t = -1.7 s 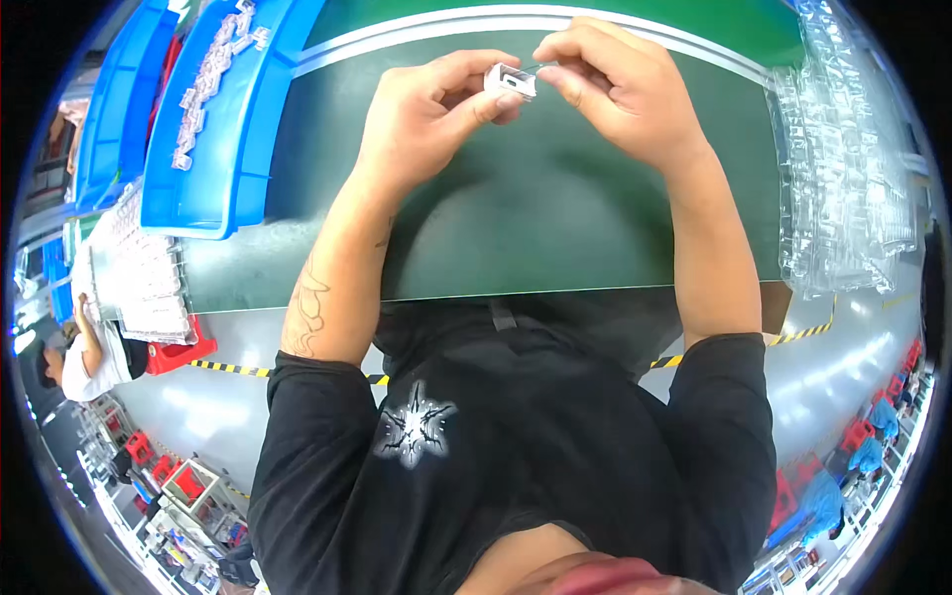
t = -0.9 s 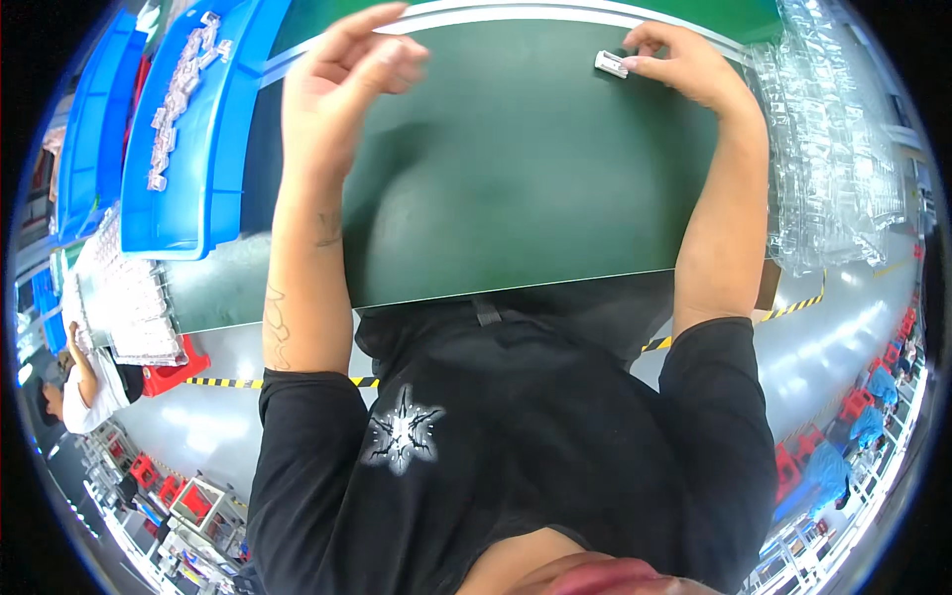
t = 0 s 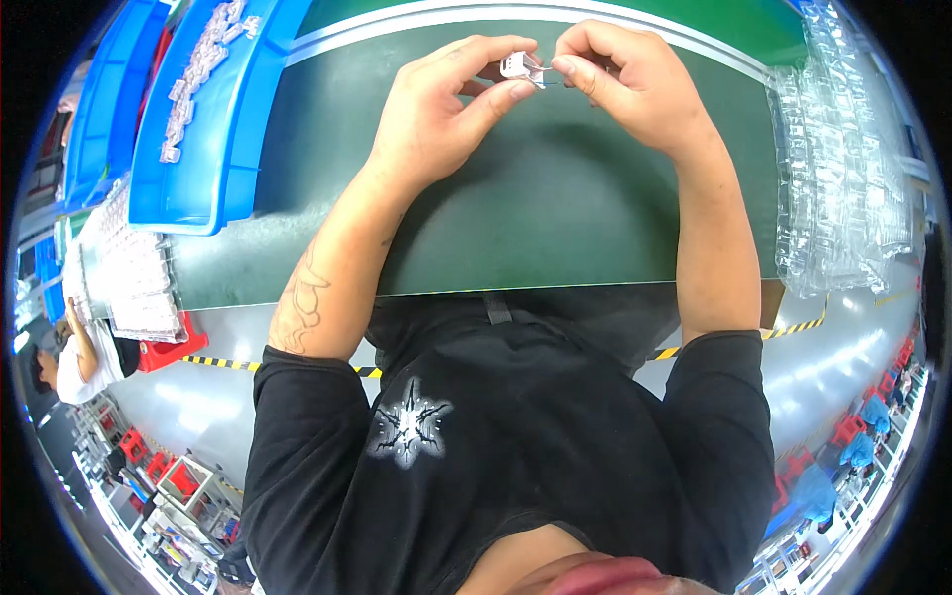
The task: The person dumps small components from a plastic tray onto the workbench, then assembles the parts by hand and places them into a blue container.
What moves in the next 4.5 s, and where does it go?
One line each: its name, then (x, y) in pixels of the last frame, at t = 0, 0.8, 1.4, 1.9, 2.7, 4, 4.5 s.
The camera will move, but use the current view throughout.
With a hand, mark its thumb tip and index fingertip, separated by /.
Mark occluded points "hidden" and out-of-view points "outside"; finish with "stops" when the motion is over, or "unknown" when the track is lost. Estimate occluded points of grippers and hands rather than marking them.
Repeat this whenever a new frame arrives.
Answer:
clear plastic component tray: (131, 268) (131, 268) (131, 268) (131, 268) (131, 268) (159, 272) (161, 263)
left hand: (529, 92)/(534, 53) (529, 97)/(534, 54) (505, 66)/(516, 19) (512, 76)/(529, 23) (300, 37)/(359, 18) (170, 340)/(166, 330) (162, 371)/(161, 334)
right hand: (559, 68)/(565, 67) (561, 75)/(565, 73) (557, 64)/(560, 52) (544, 93)/(536, 83) (598, 37)/(599, 37) (162, 275)/(187, 268) (158, 284)/(166, 285)

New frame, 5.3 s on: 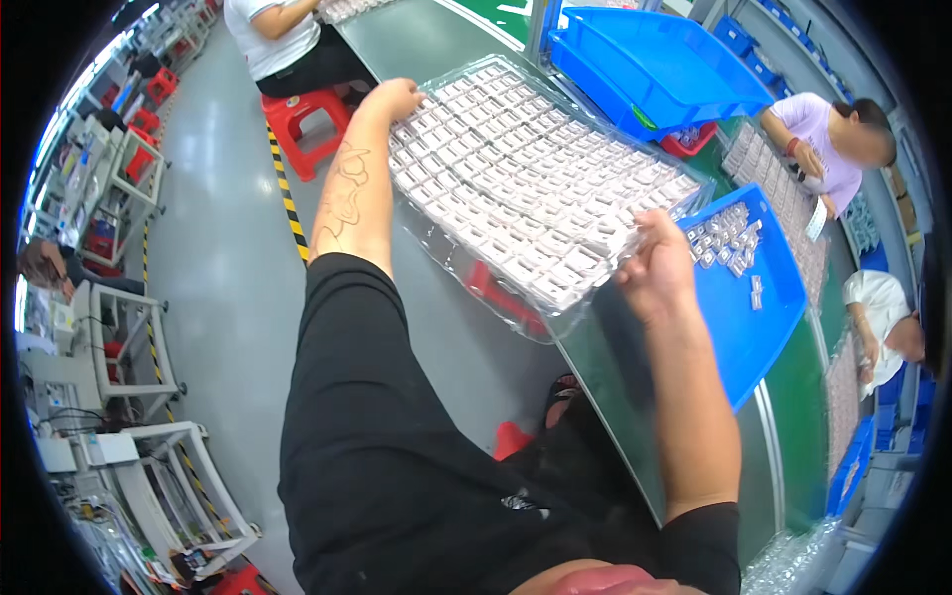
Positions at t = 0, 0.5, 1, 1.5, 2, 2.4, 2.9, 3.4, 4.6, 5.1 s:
clear plastic component tray: (533, 186) (533, 214) (769, 361) (769, 471) (745, 465) (789, 454) (815, 458) (814, 458) (810, 458) (822, 451)
left hand: (419, 99)/(411, 93) (379, 98)/(366, 102) (778, 153)/(746, 143) (796, 383)/(787, 373) (764, 373)/(745, 350) (820, 361)/(808, 359) (851, 393)/(852, 377) (854, 380)/(860, 361) (837, 380)/(852, 356) (833, 363)/(844, 352)
right hand: (641, 212)/(632, 221) (715, 247)/(704, 257) (863, 436)/(852, 426) (787, 528)/(781, 527) (773, 524)/(761, 522) (811, 509)/(808, 514) (836, 493)/(837, 502) (837, 495)/(837, 503) (810, 514)/(821, 515) (802, 531)/(814, 534)

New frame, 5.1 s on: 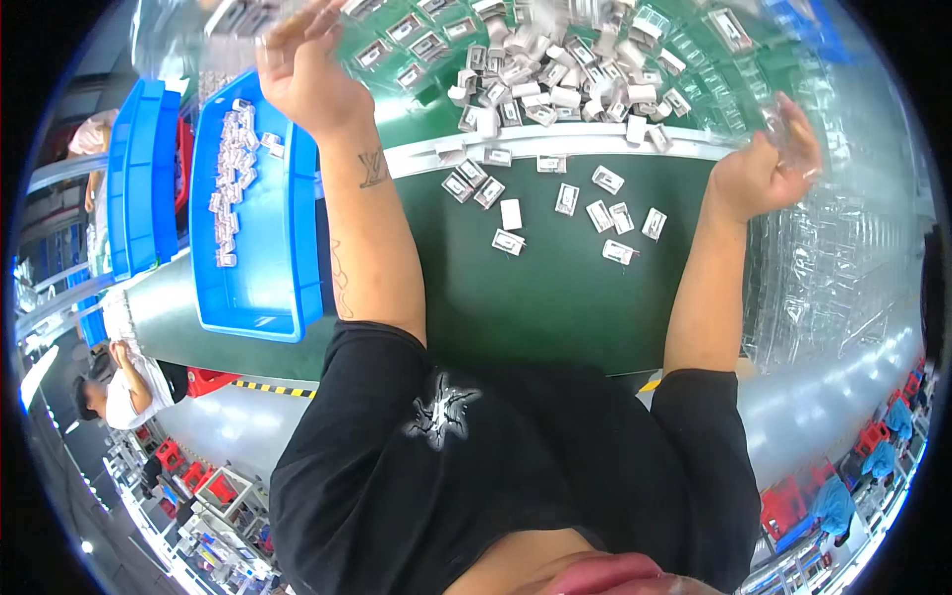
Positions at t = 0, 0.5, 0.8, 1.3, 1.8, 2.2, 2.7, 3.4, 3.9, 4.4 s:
clear plastic component tray: (543, 37) outside outside outside (876, 243) (837, 226) (817, 260) stops
pile of small white components: (558, 89) (558, 89) (558, 89) (558, 89) (558, 89) (558, 89) (558, 89) (540, 132) (556, 178) (526, 198)
left hand: (320, 40)/(297, 23) (353, 43)/(344, 11) (345, 53)/(326, 26) (155, 62)/(146, 38) unknown
right hand: (760, 135)/(790, 123) (734, 144)/(758, 112) (740, 139)/(763, 113) unknown

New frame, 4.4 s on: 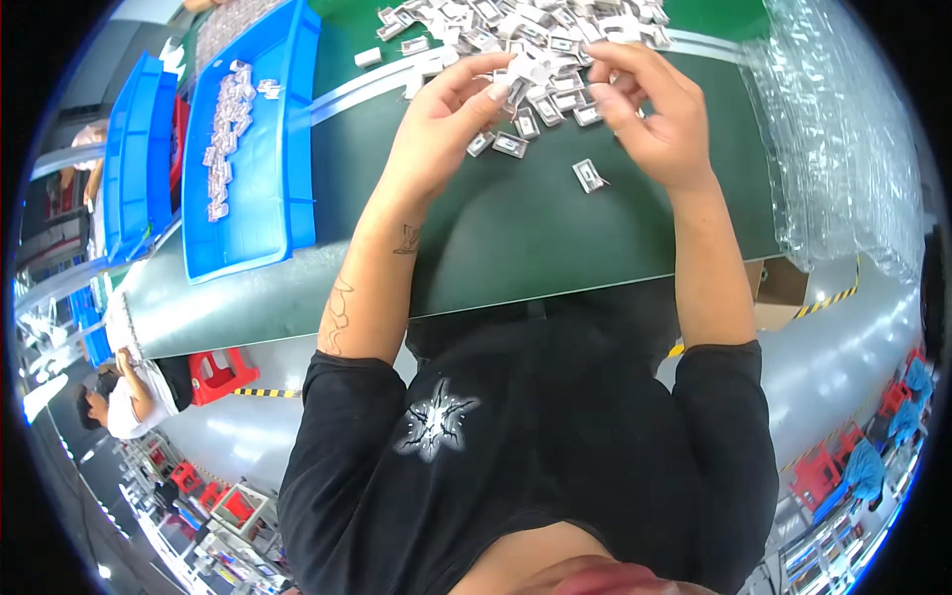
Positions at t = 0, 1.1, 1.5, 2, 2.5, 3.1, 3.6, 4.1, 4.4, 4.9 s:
small white plastic component: (503, 85) (501, 119) (503, 120) (505, 121) (508, 125) (492, 107) (497, 121) (491, 112) hidden hidden
left hand: (503, 90)/(518, 69) (511, 136)/(510, 103) (510, 132)/(512, 106) (512, 135)/(514, 106) (516, 143)/(512, 110) (492, 128)/(483, 84) (505, 142)/(499, 97) (487, 127)/(484, 83) (306, 101)/(343, 52) (506, 147)/(520, 108)
right hand: (590, 93)/(584, 55) (522, 122)/(520, 113) (522, 121)/(521, 112) (528, 125)/(526, 116) (531, 127)/(534, 120) (523, 137)/(517, 120) (515, 149)/(517, 138) (521, 136)/(523, 127) (514, 152)/(526, 122) (511, 143)/(518, 135)

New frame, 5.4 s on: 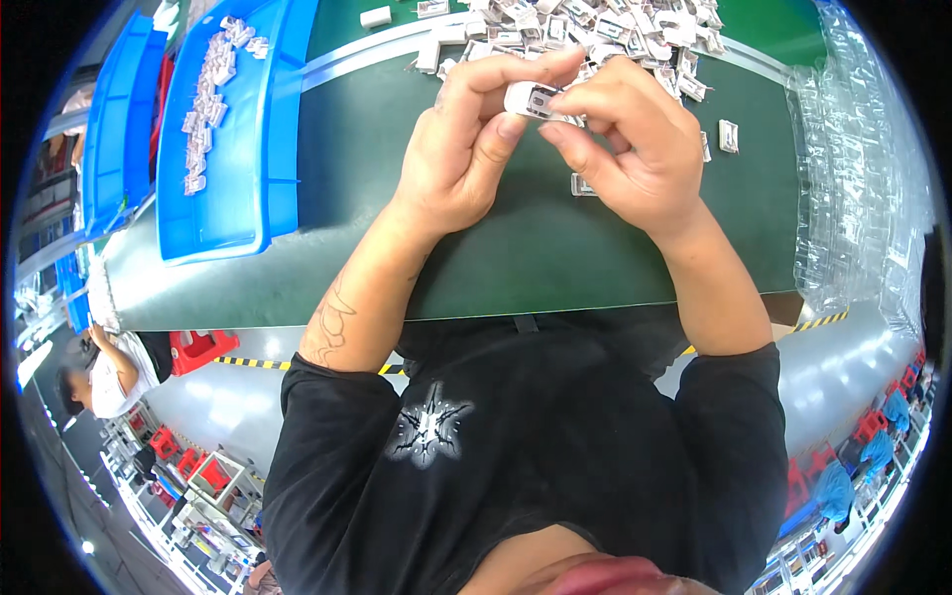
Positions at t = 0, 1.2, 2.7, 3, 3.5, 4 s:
small white plastic component: (499, 124) (499, 124) (499, 124) (509, 95) (549, 94) (543, 103)
left hand: (522, 113)/(535, 66) (529, 112)/(534, 68) (510, 128)/(493, 101) (526, 117)/(502, 78) (550, 132)/(544, 60) (554, 131)/(543, 86)
right hand: (548, 134)/(557, 109) (568, 123)/(578, 112) (558, 102)/(560, 90) (554, 109)/(558, 92) (564, 99)/(556, 97) (566, 109)/(560, 101)

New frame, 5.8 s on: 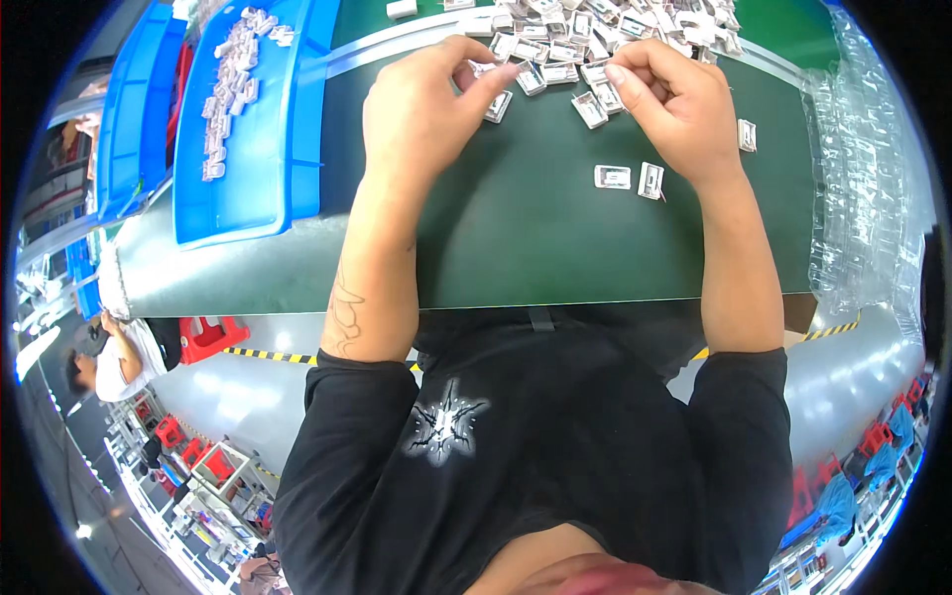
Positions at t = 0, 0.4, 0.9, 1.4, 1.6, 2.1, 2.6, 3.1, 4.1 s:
small white plastic component: (495, 106) (541, 95) (551, 112) (558, 105) (556, 112) (560, 110) (568, 84) (544, 70) hidden
small white plastic component: (589, 109) (589, 109) (589, 109) (589, 109) (589, 109) (589, 109) (589, 109) (589, 109) (565, 105)
left hand: (502, 86)/(476, 60) (523, 119)/(525, 85) (540, 128)/(551, 95) (555, 135)/(554, 91) (557, 140)/(561, 100) (559, 140)/(560, 99) (565, 116)/(561, 65) (528, 92)/(506, 30) (565, 135)/(565, 86)
right hand: (616, 77)/(621, 74) (579, 117)/(575, 93) (575, 137)/(576, 126) (607, 106)/(606, 96) (583, 121)/(584, 110) (578, 116)/(580, 105) (609, 81)/(604, 71) (613, 56)/(612, 44) (588, 134)/(591, 122)

